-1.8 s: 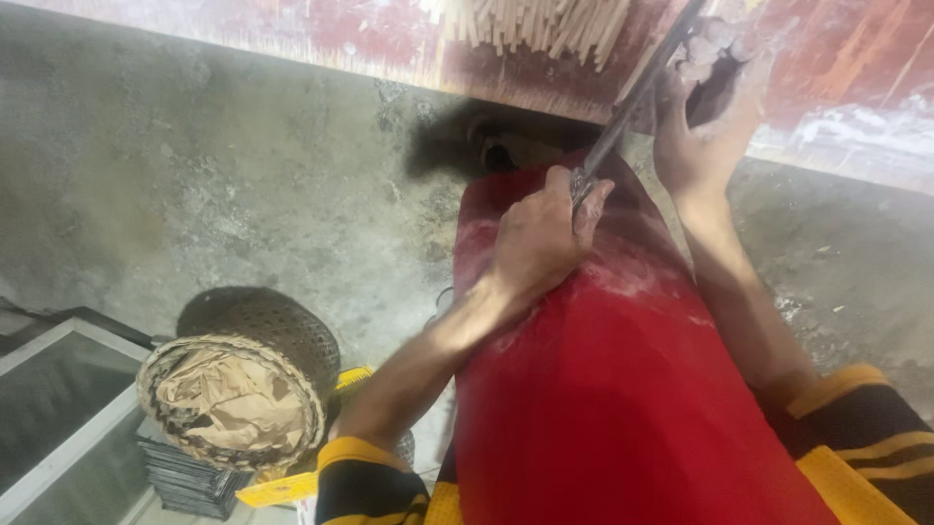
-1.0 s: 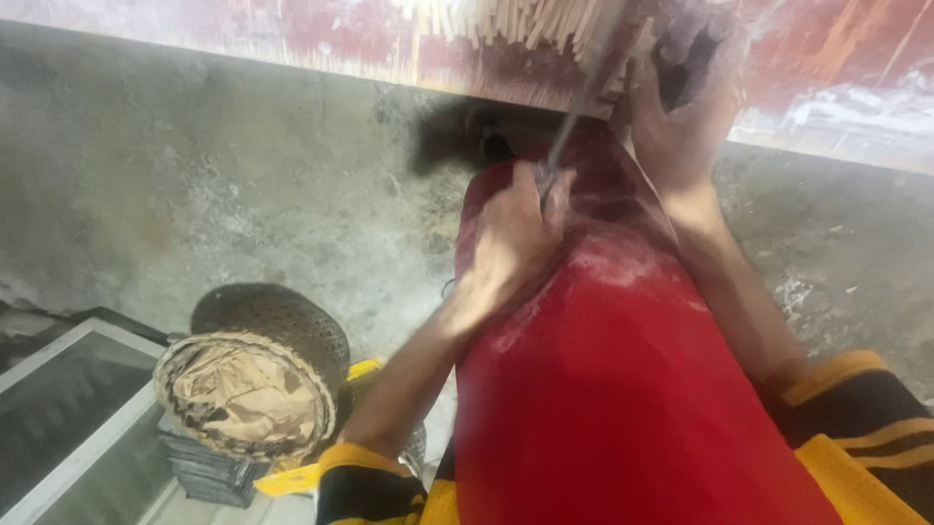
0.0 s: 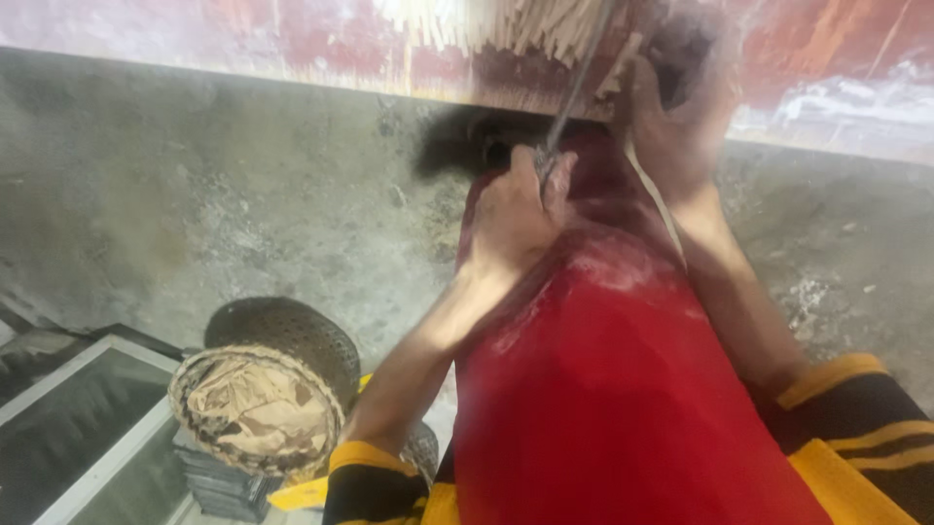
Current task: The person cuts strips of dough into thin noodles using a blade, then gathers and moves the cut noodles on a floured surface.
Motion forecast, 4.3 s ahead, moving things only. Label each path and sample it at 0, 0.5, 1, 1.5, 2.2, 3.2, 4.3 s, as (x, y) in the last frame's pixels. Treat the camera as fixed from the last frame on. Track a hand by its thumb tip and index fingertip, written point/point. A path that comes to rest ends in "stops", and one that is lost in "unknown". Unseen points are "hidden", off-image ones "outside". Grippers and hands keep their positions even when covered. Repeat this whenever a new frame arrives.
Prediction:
long metal knife: (575, 88) (610, 98) (560, 92) outside outside stops
pile of cut noodles: (496, 23) (496, 23) (496, 23) (496, 23) outside outside outside
left hand: (567, 182)/(542, 194) (592, 180)/(562, 193) (549, 159)/(524, 164) (237, 102)/(211, 96) (421, 27)/outside outside (407, 102)/(404, 91)
right hand: (644, 69)/(674, 38) (638, 61)/(679, 27) (657, 61)/(698, 16) (603, 78)/(657, 16) outside outside (543, 59)/(547, 51)

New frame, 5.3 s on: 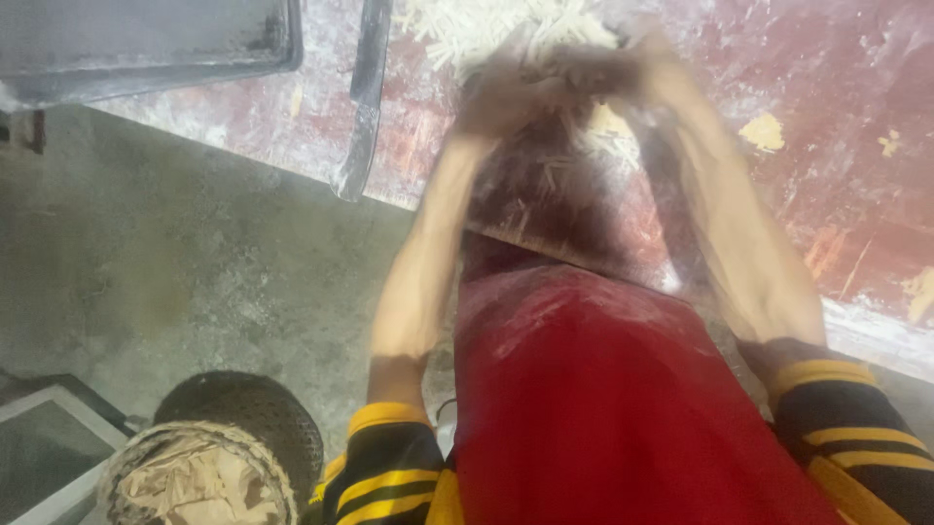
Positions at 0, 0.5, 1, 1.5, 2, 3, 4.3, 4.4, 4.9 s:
long metal knife: (366, 90) (366, 90) (366, 90) (366, 90) (366, 90) (539, 88) (740, 92) stops
pile of cut noodles: (533, 32) (579, 57) (562, 38) (521, 19) outside outside stops
left hand: (574, 73)/(556, 44) (543, 1)/outside (525, 77)/(519, 64) (600, 163)/(600, 159) (621, 18)/outside (531, 178)/(507, 155) outside outside outside
right hand: (568, 63)/(573, 27) outside (653, 20)/(651, 2) outside (771, 121)/(832, 93) outside outside outside outside

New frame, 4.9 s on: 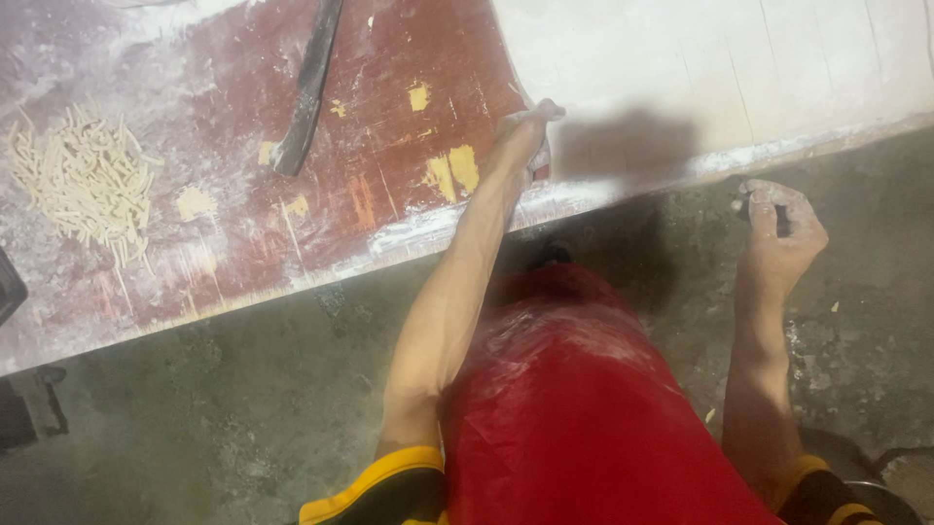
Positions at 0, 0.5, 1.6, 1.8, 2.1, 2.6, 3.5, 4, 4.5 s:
long folded dough strip: (537, 73) (561, 72) (491, 40) (516, 27) (465, 138) (372, 218) (341, 209) stops
left hand: (559, 110)/(563, 119) (587, 67)/(557, 91) (495, 29)/(501, 65) (483, 88)/(472, 93) (396, 205)/(397, 202) (263, 262)/(269, 252) (229, 270)/(219, 237) (243, 258)/(220, 229) (243, 258)/(231, 237)
right hand: (757, 195)/(752, 186) (754, 118)/(742, 117) unknown

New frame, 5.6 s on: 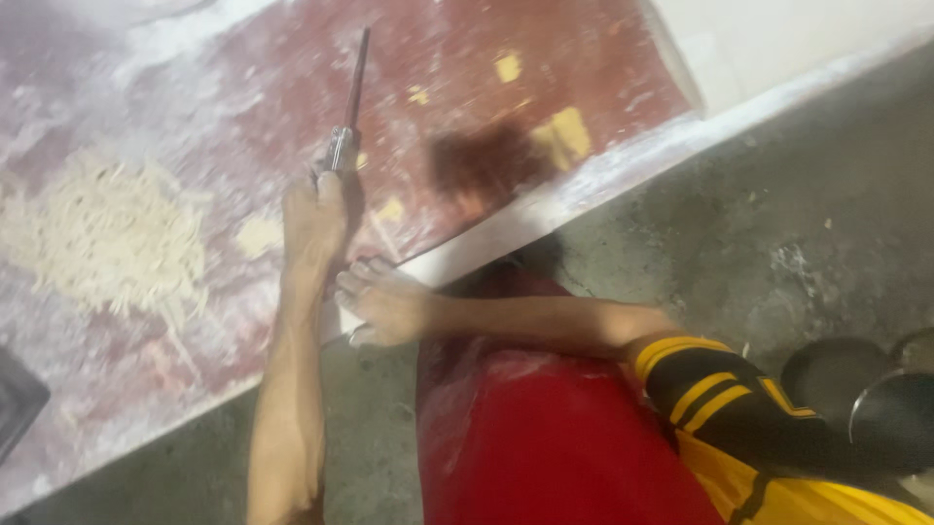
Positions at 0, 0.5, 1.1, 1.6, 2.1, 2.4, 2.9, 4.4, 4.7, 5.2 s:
long metal knife: (350, 117) (344, 292) (391, 247) (405, 229) (420, 230) (412, 228) (416, 229) (423, 259) (419, 242) (413, 259)
long folded dough strip: (540, 211) (476, 216) (446, 222) (419, 236) (400, 244) (417, 235) (399, 247) (414, 227) (404, 232) (415, 233)
left hand: (331, 178)/(334, 186) (340, 351)/(333, 345) (365, 336)/(372, 338) (367, 328)/(377, 332) (373, 331)/(391, 331) (361, 320)/(372, 322) (377, 328)/(389, 334) (376, 325)/(386, 332) (387, 338)/(401, 347) (364, 328)/(376, 332)
right hand: (355, 345)/(343, 294) (381, 290)/(364, 251) (369, 288)/(346, 243) (343, 264)/(344, 250) (341, 264)/(340, 251) (346, 259)/(339, 243) (329, 267)/(334, 257) (345, 261)/(337, 245) (338, 267)/(329, 254) (347, 265)/(334, 255)

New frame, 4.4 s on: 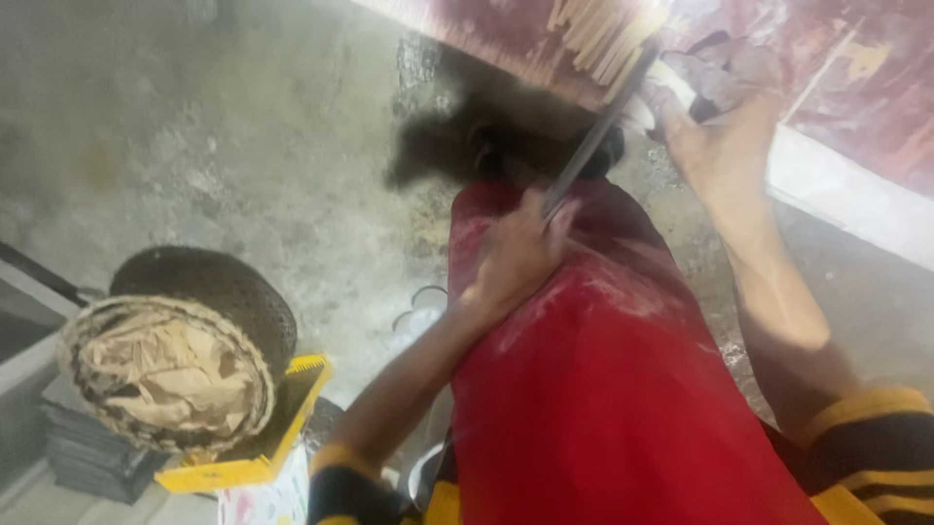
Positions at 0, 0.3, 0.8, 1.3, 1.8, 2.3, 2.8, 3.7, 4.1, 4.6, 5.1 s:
long metal knife: (601, 128) (620, 108) (602, 119) (615, 103) (606, 119) (630, 83) (619, 125) (625, 122) (629, 97) (622, 123) (590, 120)
left hand: (578, 186)/(555, 191) (571, 211)/(550, 220) (576, 182)/(556, 186) (593, 172)/(567, 186) (570, 210)/(543, 213) (626, 139)/(593, 137) (577, 217)/(552, 224) (582, 217)/(557, 221) (600, 175)/(570, 183) (583, 208)/(556, 217) (563, 217)/(539, 220)
right hand: (653, 83)/(665, 49) (646, 84)/(654, 52) (647, 90)/(657, 60) (655, 96)/(659, 57) (653, 96)/(661, 63) (657, 95)/(664, 78) (670, 90)/(675, 64) (675, 94)/(675, 60) (668, 90)/(667, 65) (674, 95)/(673, 62) (661, 93)/(669, 76)

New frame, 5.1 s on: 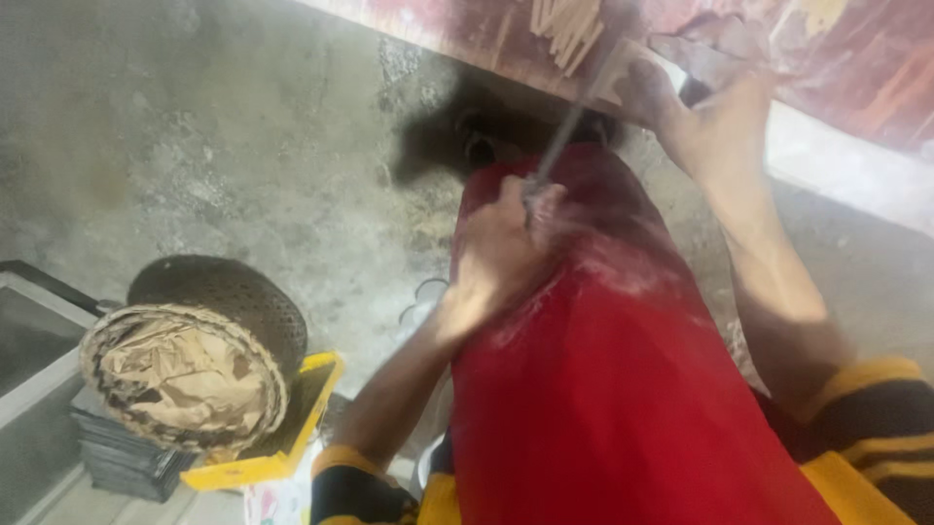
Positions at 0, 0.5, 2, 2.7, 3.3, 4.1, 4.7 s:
long metal knife: (575, 114) (610, 86) (625, 78) (613, 99) (623, 100) (625, 106) (627, 114)
long folded dough strip: (826, 157) (821, 171) (824, 166) (825, 167) (833, 162) (832, 164) (837, 175)
left hand: (555, 212)/(533, 216) (587, 170)/(558, 180) (594, 167)/(565, 180) (593, 169)/(567, 187) (588, 193)/(563, 208) (595, 188)/(566, 201) (578, 211)/(556, 221)
right hand: (641, 81)/(649, 64) (641, 88)/(646, 67) (649, 84)/(653, 64) (659, 80)/(658, 63) (664, 87)/(661, 54) (670, 85)/(671, 55) (664, 91)/(666, 62)

